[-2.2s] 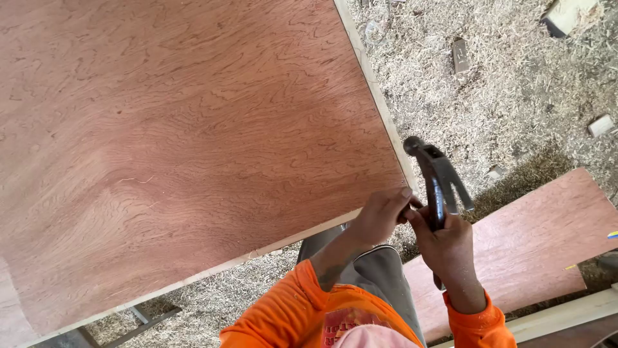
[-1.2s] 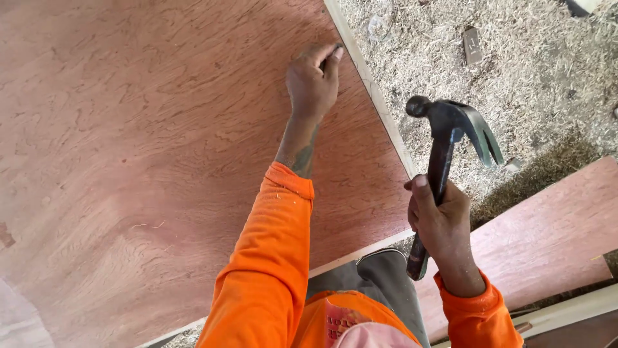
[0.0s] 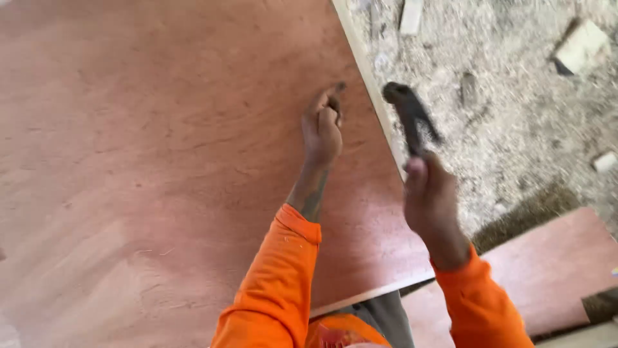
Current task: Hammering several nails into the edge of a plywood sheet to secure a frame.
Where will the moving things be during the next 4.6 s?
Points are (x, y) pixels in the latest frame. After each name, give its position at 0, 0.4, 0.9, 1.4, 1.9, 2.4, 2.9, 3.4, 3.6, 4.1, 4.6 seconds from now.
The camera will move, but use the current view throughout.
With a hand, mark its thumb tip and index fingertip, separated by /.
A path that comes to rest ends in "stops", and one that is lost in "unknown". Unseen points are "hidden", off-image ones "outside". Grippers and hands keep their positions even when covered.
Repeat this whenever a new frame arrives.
claw hammer: (412, 130) (414, 122) (408, 129) (427, 184) (457, 205) (461, 206) (454, 204) (490, 221) (425, 168) (466, 209) (432, 184)
bunch of small nails: (335, 105) (329, 129) (339, 166) (387, 203) (406, 226) hidden hidden hidden (346, 176) (340, 191) (359, 227)
left hand: (333, 101)/(348, 77) (324, 123)/(333, 104) (333, 156)/(340, 146) (382, 193)/(393, 184) (399, 211)/(413, 212) (389, 158)/(387, 157) (391, 157)/(393, 151) (358, 152)/(367, 141) (336, 159)/(353, 143) (337, 183)/(345, 167) (356, 208)/(362, 203)
right hand: (413, 161)/(408, 170) (417, 155)/(406, 168) (412, 163)/(399, 173) (397, 211)/(403, 209) (422, 227)/(424, 231) (426, 222)/(425, 227) (458, 234)/(432, 232) (470, 256)/(465, 214) (427, 190)/(426, 205) (453, 227)/(432, 226) (438, 201)/(437, 227)

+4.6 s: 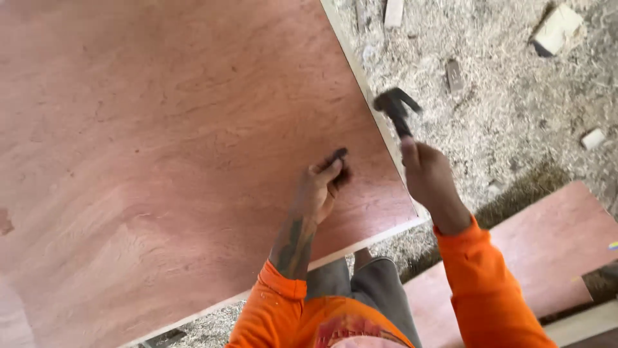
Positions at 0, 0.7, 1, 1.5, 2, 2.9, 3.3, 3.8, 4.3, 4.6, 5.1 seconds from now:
claw hammer: (400, 120) (475, 243) (480, 248) (441, 222) (441, 221) (462, 241) (472, 298) (429, 293) (329, 296) (315, 291) (304, 336)
bunch of small nails: (339, 172) (385, 187) hidden hidden hidden (385, 254) (446, 298) hidden hidden hidden hidden
left hand: (336, 155)/(341, 150) (402, 182)/(400, 183) (407, 184)/(405, 182) (406, 188)/(403, 185) (382, 189)/(377, 186) (385, 244)/(396, 232) (445, 294)/(462, 281) (406, 298)/(415, 298) (314, 321)/(316, 312) (256, 286)/(256, 282) (262, 291)/(263, 288)
right hand: (405, 133)/(409, 162) (481, 257)/(464, 277) (484, 262)/(469, 282) (447, 249)/(445, 262) (442, 231)/(436, 236) (455, 256)/(446, 274) (450, 316)/(454, 310) (416, 320)/(425, 320) (325, 327)/(339, 327) (308, 315)/(323, 319) outside

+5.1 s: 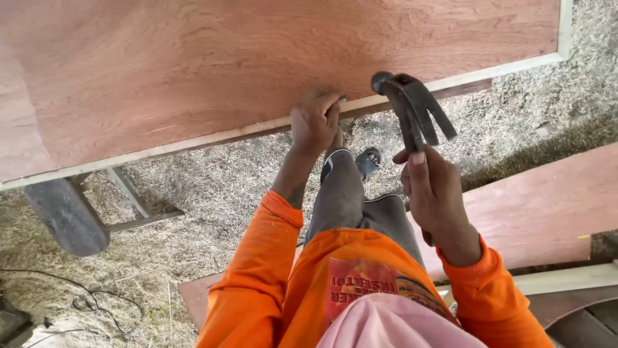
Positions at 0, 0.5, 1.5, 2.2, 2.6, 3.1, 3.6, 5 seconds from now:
claw hammer: (412, 126) (385, 112) (435, 144) (410, 137) (474, 175) (490, 178) (502, 164) (572, 117)
bunch of small nails: hidden hidden hidden (339, 171) hidden hidden hidden (381, 98)
left hand: (339, 99)/(340, 95) (332, 107)/(330, 99) (303, 190)/(308, 188) (336, 161)/(346, 163) (429, 83)/(430, 87) (431, 73)/(426, 70) (454, 70)/(452, 65) (381, 84)/(394, 75)
right hand: (415, 152)/(399, 166) (384, 147)/(380, 162) (416, 163)/(399, 164) (414, 157)/(407, 180) (473, 194)/(451, 211) (492, 196)/(465, 211) (505, 181)/(479, 203) (560, 149)/(511, 152)

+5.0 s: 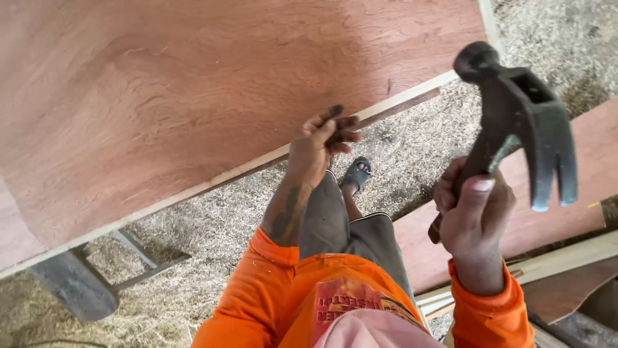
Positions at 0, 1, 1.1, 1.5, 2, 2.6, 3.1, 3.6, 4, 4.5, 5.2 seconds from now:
claw hammer: (492, 145) (437, 132) (453, 132) (508, 143) (514, 112) (486, 90) (476, 91) (521, 106) (499, 121) (478, 115) (417, 115)
bunch of small nails: (335, 134) hidden hidden hidden hidden hidden hidden hidden (338, 159) (342, 166) (333, 141)
small nail: hidden (408, 154) (422, 153) (450, 74) (451, 72) hidden hidden hidden (394, 90) (394, 90) hidden
left hand: (331, 122)/(343, 110) (395, 149)/(404, 147) (408, 152)/(412, 153) (442, 76)/(440, 74) (439, 79)/(439, 71) (408, 89)/(404, 77) (400, 97)/(401, 86) (362, 100)/(361, 91) (332, 150)/(342, 140) (338, 158)/(350, 148) (331, 128)/(338, 129)
right hand: (485, 181)/(450, 181) (412, 160)/(414, 166) (425, 158)/(424, 163) (469, 156)/(467, 162) (514, 140)/(482, 148) (500, 130)/(481, 158) (481, 124)/(470, 149) (504, 133)/(473, 148) (493, 152)/(457, 168) (461, 150)/(440, 167) (424, 141)/(423, 171)

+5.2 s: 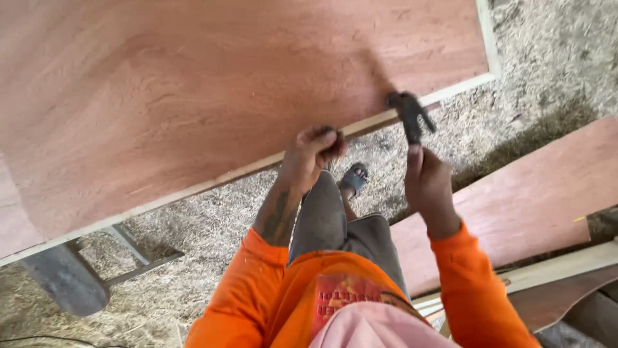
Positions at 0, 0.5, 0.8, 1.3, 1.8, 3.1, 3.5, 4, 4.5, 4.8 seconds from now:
claw hammer: (411, 124) (387, 140) (385, 153) (396, 153) (391, 149) (367, 136) (359, 144) (369, 188) (266, 237) (180, 241)
bunch of small nails: (331, 146) (349, 166) (344, 182) hidden hidden hidden hidden (299, 231) (271, 259) hidden
small nail: hidden hidden (355, 180) (357, 166) hidden hidden hidden hidden hidden hidden
left hand: (330, 134)/(337, 135) (343, 158)/(354, 162) (341, 171)/(350, 173) (345, 168)/(357, 168) (340, 143)/(338, 147) (289, 142)/(300, 142) (268, 182)/(276, 164) (296, 222)/(306, 222) (262, 242)/(272, 244) (194, 251)/(207, 251)
right hand: (418, 148)/(416, 176) (363, 164)/(366, 160) (362, 177)/(363, 178) (363, 167)/(361, 171) (365, 160)/(366, 171) (372, 177)/(376, 187) (371, 180)/(374, 192) (358, 214)/(365, 232) (260, 267)/(268, 258) (177, 264)/(187, 259)

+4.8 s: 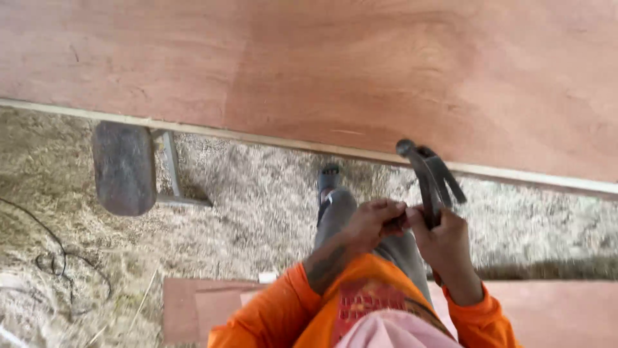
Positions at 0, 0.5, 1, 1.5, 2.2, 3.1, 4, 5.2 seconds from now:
claw hammer: (430, 189) (373, 158) (371, 145) (371, 150) (361, 153) (371, 153) (360, 150) (280, 173)
left hand: (399, 203)/(405, 209) (344, 189)/(347, 190) (336, 125)/(336, 125) (339, 134)/(342, 132) (333, 137)/(336, 132) (268, 61)/(266, 57) (264, 63)/(262, 59) (273, 198)/(284, 195)
right hand: (413, 206)/(416, 207) (366, 178)/(363, 193) (370, 166)/(367, 185) (369, 168)/(365, 190) (360, 175)/(355, 190) (368, 175)/(364, 178) (362, 166)/(359, 185) (269, 195)/(282, 197)

